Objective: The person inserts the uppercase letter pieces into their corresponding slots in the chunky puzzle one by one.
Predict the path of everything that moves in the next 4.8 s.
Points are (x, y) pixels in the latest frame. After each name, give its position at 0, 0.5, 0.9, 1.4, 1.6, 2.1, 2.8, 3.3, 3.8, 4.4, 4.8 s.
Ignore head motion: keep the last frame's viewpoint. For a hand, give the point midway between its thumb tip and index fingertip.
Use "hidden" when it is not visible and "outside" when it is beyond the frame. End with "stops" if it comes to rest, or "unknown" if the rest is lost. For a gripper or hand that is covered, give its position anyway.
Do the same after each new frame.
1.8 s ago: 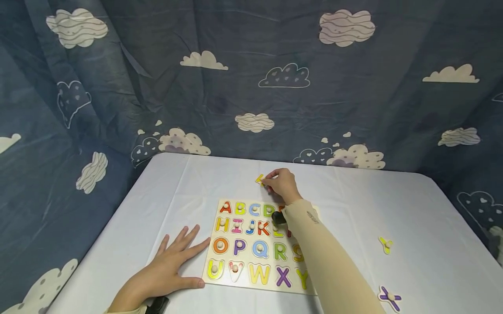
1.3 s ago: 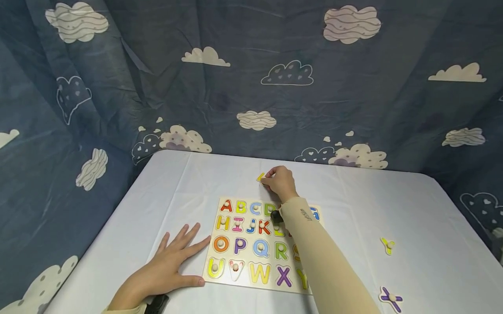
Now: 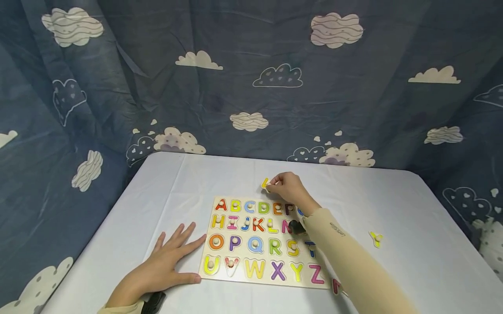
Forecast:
yellow letter W puzzle piece: (267, 185) (270, 194) (272, 211) (278, 231) (275, 239) (259, 257) (253, 267) stops
right hand: (276, 187) (279, 198) (282, 215) (289, 236) (285, 245) (268, 263) (262, 270) (262, 270) (264, 270) (298, 259) (340, 254)

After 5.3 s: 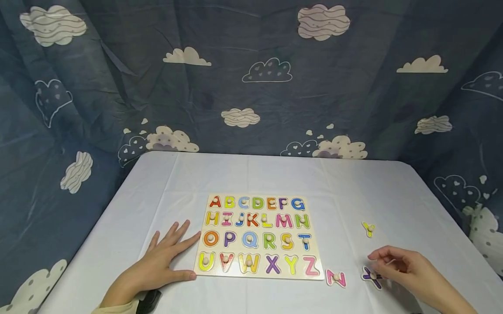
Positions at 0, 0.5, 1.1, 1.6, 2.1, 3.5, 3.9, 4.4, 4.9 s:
purple letter X puzzle piece: (372, 277) (372, 276) (371, 276) (371, 272) (370, 269) (363, 264) (334, 264) (293, 266) (278, 264)
right hand: (375, 260) (376, 275) (374, 276) (374, 272) (374, 268) (368, 263) (338, 263) (299, 268) (285, 265)

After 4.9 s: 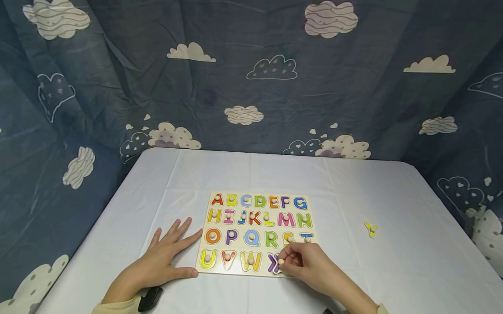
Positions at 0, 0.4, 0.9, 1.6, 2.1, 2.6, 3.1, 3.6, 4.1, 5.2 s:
right hand: (287, 264) (283, 262) (281, 262) (281, 263) (301, 253) (328, 249) (360, 239) (383, 226) (381, 229) (379, 229)

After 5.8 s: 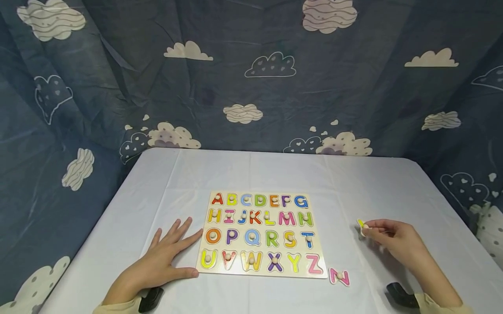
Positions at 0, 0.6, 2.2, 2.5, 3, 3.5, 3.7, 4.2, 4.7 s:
yellow letter Y puzzle piece: (364, 227) (342, 233) (293, 261) stops
pink letter Z puzzle piece: (340, 277) (340, 277) (340, 277) (340, 277) (340, 277) (340, 277) (338, 276) (337, 276) (341, 266)
right hand: (370, 227) (347, 235) (301, 264) (301, 265) (313, 258) (339, 264) (342, 271) (344, 274) (348, 268)

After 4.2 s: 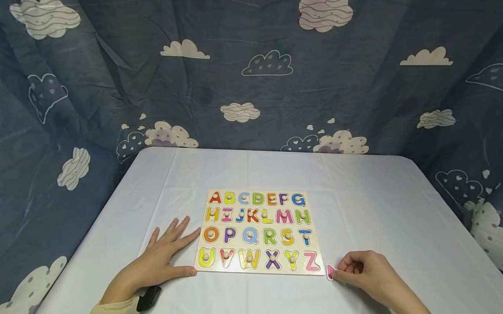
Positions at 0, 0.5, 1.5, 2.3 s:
pink letter Z puzzle piece: (334, 273) (338, 264) (337, 261) (311, 261)
right hand: (341, 271) (345, 265) (343, 259) (317, 262)

